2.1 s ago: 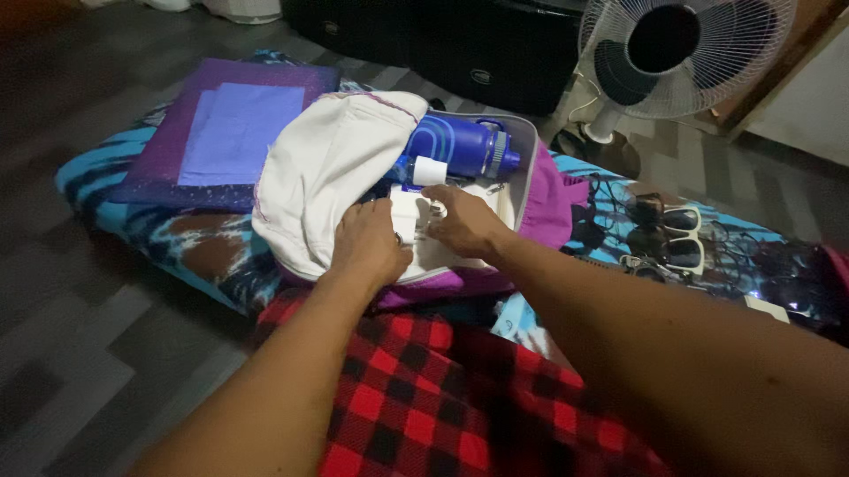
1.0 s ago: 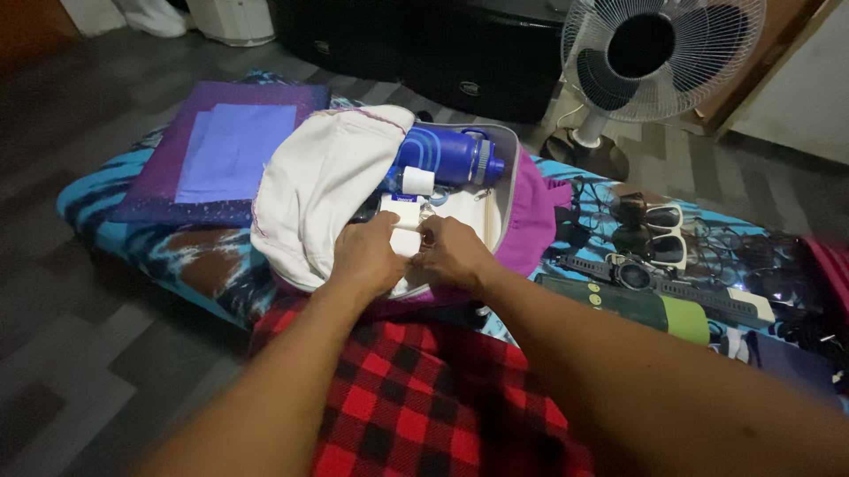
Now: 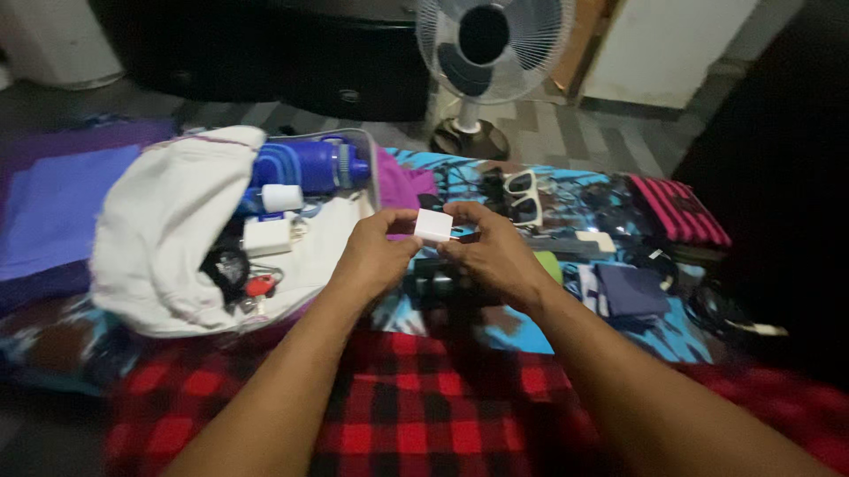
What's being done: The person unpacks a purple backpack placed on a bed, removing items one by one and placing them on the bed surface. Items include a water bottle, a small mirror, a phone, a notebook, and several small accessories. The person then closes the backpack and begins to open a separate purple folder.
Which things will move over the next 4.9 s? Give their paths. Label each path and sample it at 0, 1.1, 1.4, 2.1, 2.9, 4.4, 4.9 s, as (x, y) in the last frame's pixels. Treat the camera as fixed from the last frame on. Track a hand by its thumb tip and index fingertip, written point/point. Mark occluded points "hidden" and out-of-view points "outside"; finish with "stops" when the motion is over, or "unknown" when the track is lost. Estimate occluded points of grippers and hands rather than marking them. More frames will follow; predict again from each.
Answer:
white cube charger plug: (432, 225) (456, 220) (448, 220) (453, 214) stops
flat white rectangular adapter: (267, 236) (267, 236) (267, 236) (267, 236) (277, 232) (413, 190) (439, 212)
left hand: (418, 242)/(416, 219) (403, 229)/(387, 209) (418, 244)/(406, 231) (316, 227)/(308, 220) (261, 245)/(257, 225) (422, 212)/(399, 168) (381, 246)/(390, 198)
right hand: (441, 249)/(442, 217) (471, 229)/(469, 206) (458, 227)/(459, 204) (367, 208)/(365, 188) (308, 234)/(307, 196) (431, 183)/(426, 181) (450, 205)/(449, 190)

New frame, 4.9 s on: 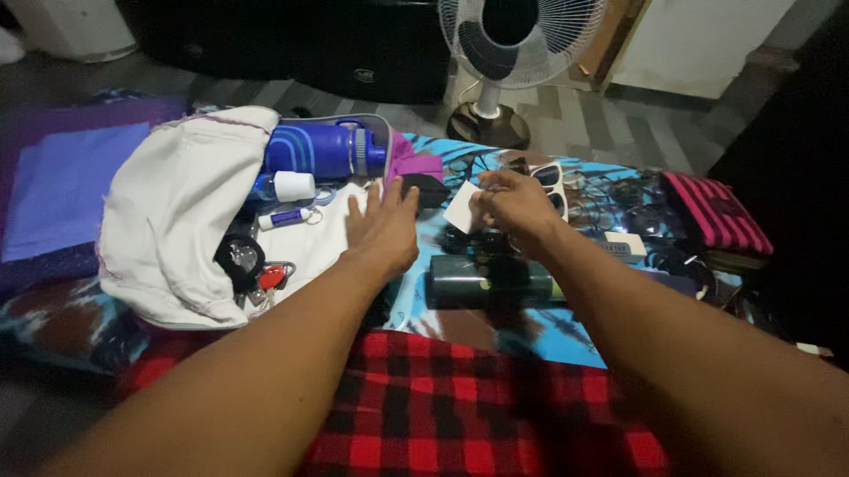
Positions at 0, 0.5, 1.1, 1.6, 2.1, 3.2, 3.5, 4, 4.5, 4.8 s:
flat white rectangular adapter: (464, 207) (440, 209) stops
small purple and white tube keychain: (285, 217) (285, 217) (285, 217) (285, 217) (293, 211) (353, 185) (417, 191) (459, 227) (462, 239) hidden
left hand: (401, 239)/(412, 189) (407, 234)/(394, 193) (402, 237)/(393, 198) (347, 213)/(327, 183) (277, 226)/(283, 208) (364, 193)/(358, 171) (402, 200)/(392, 179) (444, 223)/(444, 213) (446, 230)/(449, 221) (392, 219)/(379, 200)
right hand: (476, 199)/(475, 182) (447, 200)/(444, 188) (434, 170)/(433, 161) (376, 178)/(373, 169) (341, 201)/(346, 186) (365, 164)/(357, 173) (437, 175)/(431, 173) (472, 220)/(471, 224) (480, 240)/(482, 231) (475, 224)/(477, 215)

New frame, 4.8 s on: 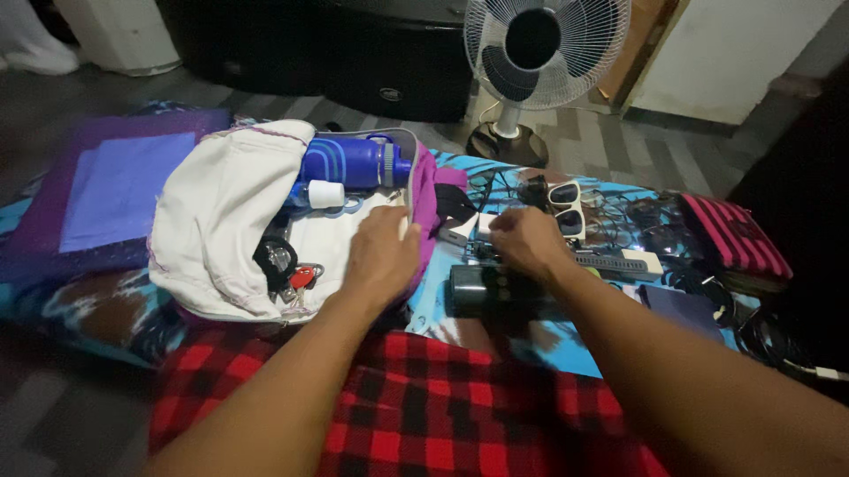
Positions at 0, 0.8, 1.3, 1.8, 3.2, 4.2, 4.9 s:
blue mouthwash bottle with white cap: (297, 195) (297, 195) (297, 195) (290, 201) (393, 218) (617, 229) outside
left hand: (417, 228)/(405, 210) (372, 279)/(350, 234) (373, 272)/(345, 243) (376, 273)/(347, 252) (398, 248)/(380, 172) (597, 266)/(586, 211) (840, 298)/(836, 232)
right hand: (494, 236)/(496, 227) (363, 201)/(365, 190) (329, 199)/(337, 191) (318, 194)/(319, 200) (461, 196)/(458, 196) (666, 180)/(642, 198) outside

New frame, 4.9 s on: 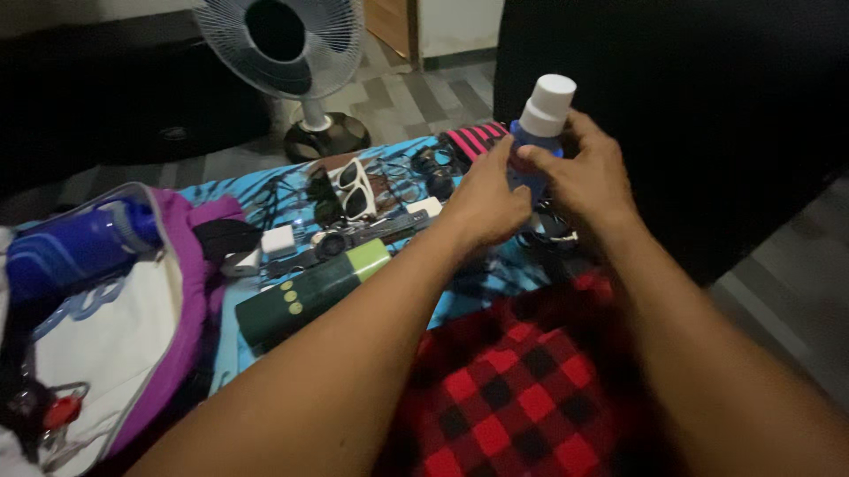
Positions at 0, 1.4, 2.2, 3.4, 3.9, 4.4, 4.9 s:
blue mouthwash bottle with white cap: (529, 160) (564, 189) (544, 205) stops
black coiled bundle: (19, 404) (19, 404) (19, 404) (19, 404) outside outside (60, 308)
left hand: (524, 187)/(507, 132) (543, 209)/(540, 160) (328, 239)/(316, 205) outside outside outside (17, 320)/(54, 302)
right hand: (526, 157)/(547, 119) (572, 201)/(598, 189) (385, 214)/(404, 187) (23, 391)/(62, 341) outside outside (71, 290)/(75, 286)

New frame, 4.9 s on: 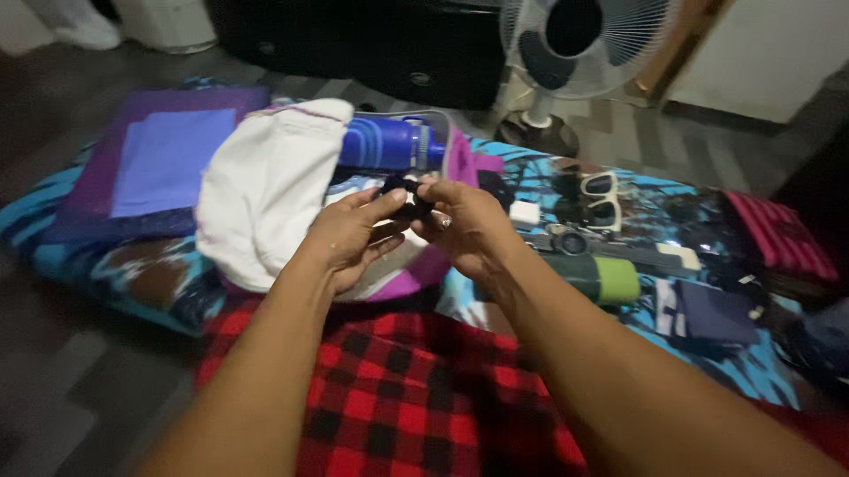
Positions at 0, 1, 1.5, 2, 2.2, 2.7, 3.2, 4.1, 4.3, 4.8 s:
black coiled bundle: (406, 197) (720, 261) (737, 290) stops
keys with red tag and carabiner: (335, 260) (335, 260) (335, 260) (335, 260) (335, 260) (335, 260) (343, 246) (443, 195) (473, 188) (544, 214)
left hand: (400, 194)/(402, 191) (638, 286)/(611, 251) (637, 281)/(614, 249) (517, 231)/(500, 209) (461, 222)/(444, 200) (349, 257)/(327, 247) (344, 245)/(334, 249) (434, 191)/(439, 184) (463, 182)/(467, 172) (532, 218)/(526, 197)
right hand: (428, 189)/(424, 187) (748, 270)/(748, 262) (759, 287)/(769, 281) (628, 215)/(627, 206) (554, 199)/(552, 189) (414, 226)/(415, 215) (379, 245)/(376, 253) (455, 224)/(447, 221) (484, 232)/(470, 220) (560, 237)/(537, 236)

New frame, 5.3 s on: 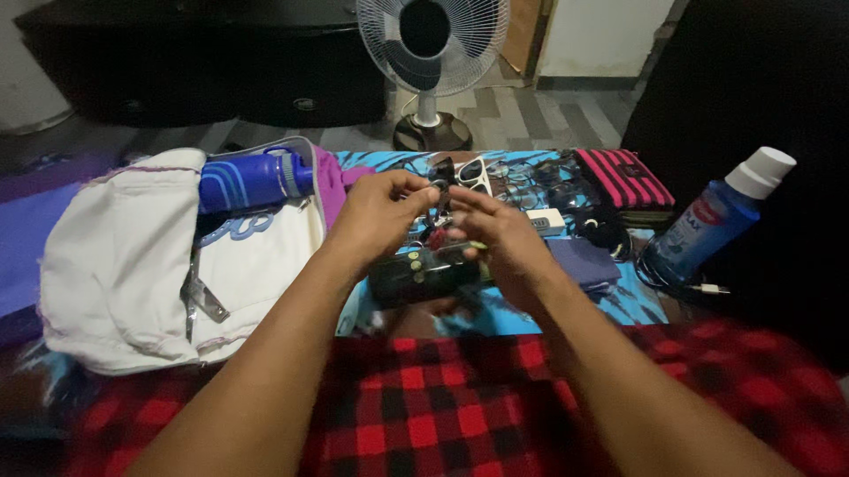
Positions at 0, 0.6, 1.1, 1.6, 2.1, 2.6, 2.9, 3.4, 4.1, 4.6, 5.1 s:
keys with red tag and carabiner: (436, 231) (498, 218) (452, 214) (404, 241) (374, 242) stops
metal nail clipper: (206, 301) (206, 301) (206, 301) (206, 301) (206, 301) (204, 294) (203, 290) (202, 284) (262, 249) (361, 227) (395, 239)
left hand: (436, 193)/(432, 197) (498, 230)/(507, 232) (439, 226)/(443, 234) (392, 231)/(391, 236) (373, 217)/(372, 212) (221, 253)/(219, 240) (188, 282)/(177, 257) (192, 285)/(184, 268) (235, 245)/(236, 235) (349, 223)/(348, 218) (376, 247)/(373, 240)
right hand: (459, 218)/(450, 196) (536, 178)/(526, 184) (487, 195)/(485, 196) (444, 224)/(439, 229) (422, 201)/(418, 209) (299, 225)/(301, 232) (238, 273)/(246, 268) (218, 308)/(235, 290) (278, 256)/(276, 256) (376, 237)/(374, 226) (410, 239)/(407, 234)

